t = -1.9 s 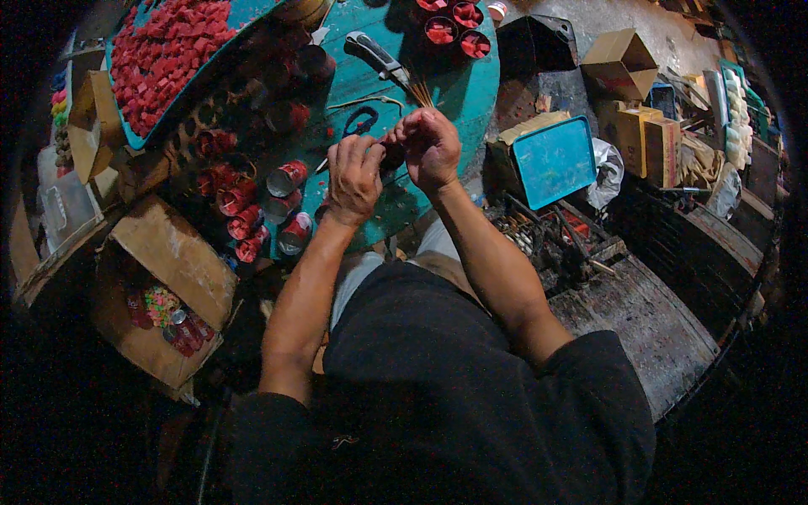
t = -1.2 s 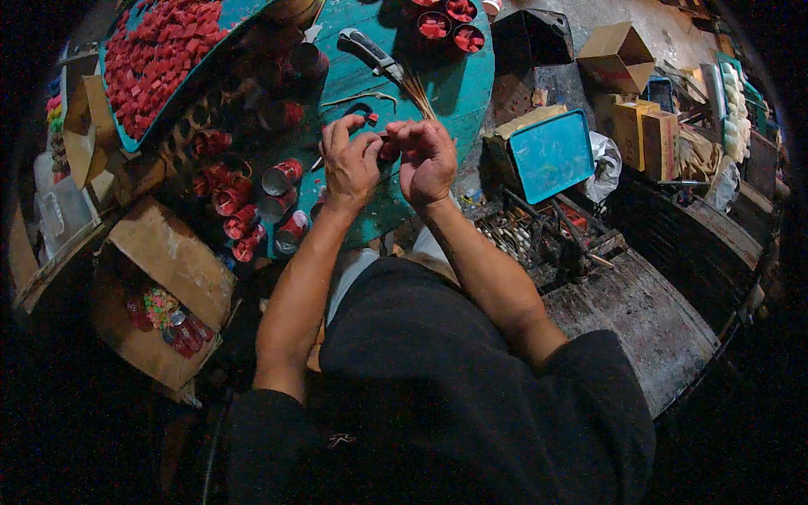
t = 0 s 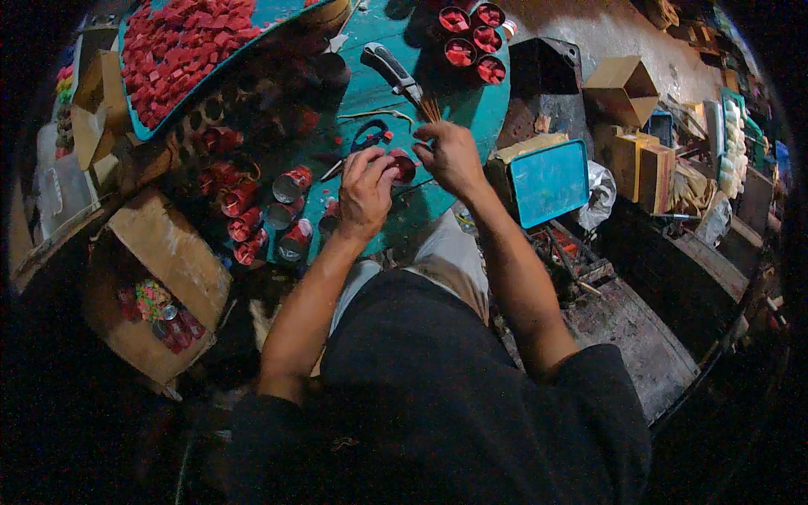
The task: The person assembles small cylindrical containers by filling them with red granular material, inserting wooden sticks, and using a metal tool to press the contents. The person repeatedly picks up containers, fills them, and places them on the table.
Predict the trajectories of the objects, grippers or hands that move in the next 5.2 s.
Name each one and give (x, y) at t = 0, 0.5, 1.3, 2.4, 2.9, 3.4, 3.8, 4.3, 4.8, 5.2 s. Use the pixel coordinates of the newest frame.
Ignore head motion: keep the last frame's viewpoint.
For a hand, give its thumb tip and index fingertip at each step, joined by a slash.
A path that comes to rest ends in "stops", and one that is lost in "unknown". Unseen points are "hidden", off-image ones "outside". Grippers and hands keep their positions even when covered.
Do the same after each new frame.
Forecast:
red open-top can: (399, 167) (391, 169) (386, 170) (383, 172) (388, 173) stops
handful of red chunks: hidden hidden outside (406, 85) (395, 159) (386, 175) stops
left hand: (391, 171)/(388, 161) (396, 175)/(391, 168) (416, 183)/(400, 172) (405, 186)/(390, 176) (399, 197)/(399, 196) (394, 194)/(385, 175) (396, 171)/(394, 161) (387, 170)/(388, 164) (389, 170)/(389, 160) (392, 174)/(379, 156)
right hand: (412, 151)/(419, 137) (398, 139)/(407, 136) outside (419, 33)/(388, 61) (409, 130)/(398, 137) (446, 131)/(440, 138) (421, 185)/(420, 171) (415, 188)/(410, 167) (408, 184)/(400, 164) (402, 193)/(402, 152)

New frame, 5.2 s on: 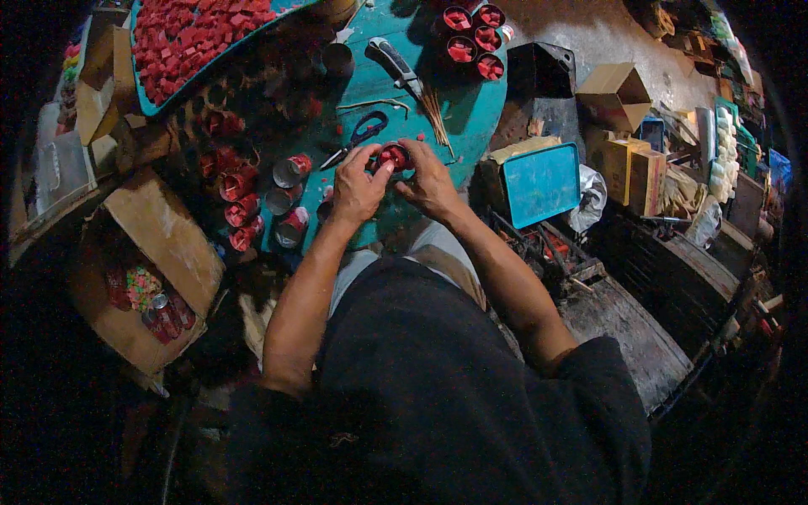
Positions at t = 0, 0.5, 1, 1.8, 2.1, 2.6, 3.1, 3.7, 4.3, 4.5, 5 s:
red open-top can: (391, 160) (461, 133) (485, 97) stops
red open-top can: (336, 61) (336, 61) (336, 61) (394, 170) (401, 167) (415, 174) (426, 193) (414, 185) (403, 177) stops
thin wooden stick: hidden hidden hidden hidden (440, 130) (431, 141) (425, 165) (461, 177) (488, 182) (472, 179) (462, 174)
handful of red chunks: (391, 158) (465, 130) (488, 94) stops
left hand: (392, 164)/(379, 146) (416, 163)/(405, 144) (374, 138)/(362, 111) (384, 188)/(378, 156) (390, 184)/(389, 156) (423, 205)/(419, 157) (431, 232)/(442, 169) (424, 228)/(425, 160) (412, 197)/(401, 148) (413, 198)/(402, 150) (409, 204)/(408, 156)
right hand: (400, 184)/(402, 142) (449, 149)/(464, 117) (444, 159)/(449, 146) (442, 146)/(451, 143) (450, 151)/(457, 148) (452, 174)/(459, 157) (461, 192)/(462, 175) (456, 182)/(449, 165) (448, 183)/(453, 174) (441, 180)/(446, 173) (433, 181)/(439, 178)

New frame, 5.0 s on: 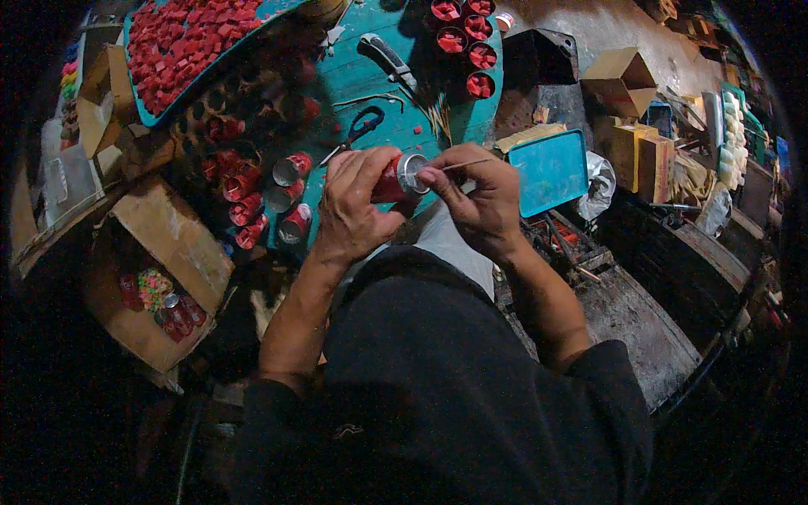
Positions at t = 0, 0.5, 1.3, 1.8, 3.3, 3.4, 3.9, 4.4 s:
red open-top can: (399, 177) (402, 179) (403, 178) (397, 186) (374, 146) stops
thin wooden stick: (452, 167) (430, 170) hidden hidden hidden hidden hidden hidden
left hand: (404, 198)/(398, 151) (411, 200)/(402, 151) (427, 199)/(399, 155) (404, 148)/(413, 162) (236, 102)/(209, 98) (214, 89)/(185, 88) (205, 48)/(162, 49) outside
right hand: (423, 175)/(430, 172) (428, 176)/(437, 164) (432, 179)/(431, 164) (413, 156)/(404, 157) outside outside (197, 10)/(187, 7) outside

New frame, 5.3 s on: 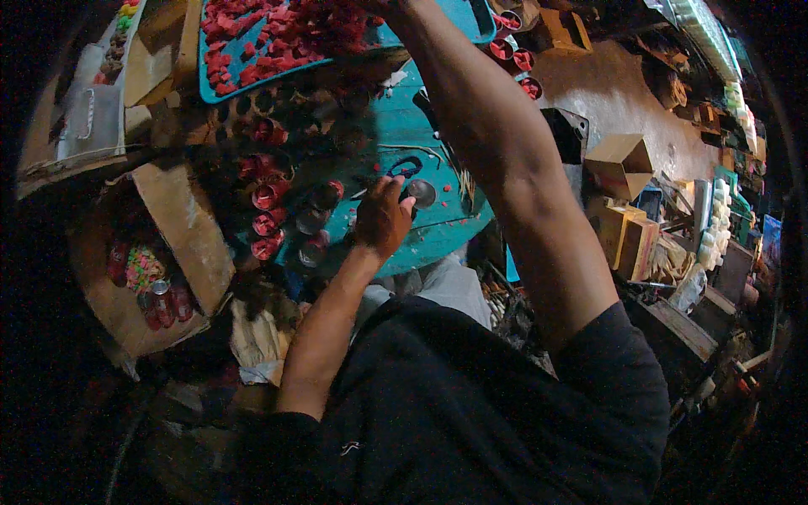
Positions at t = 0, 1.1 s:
right hand: outside (487, 165)/(460, 154)

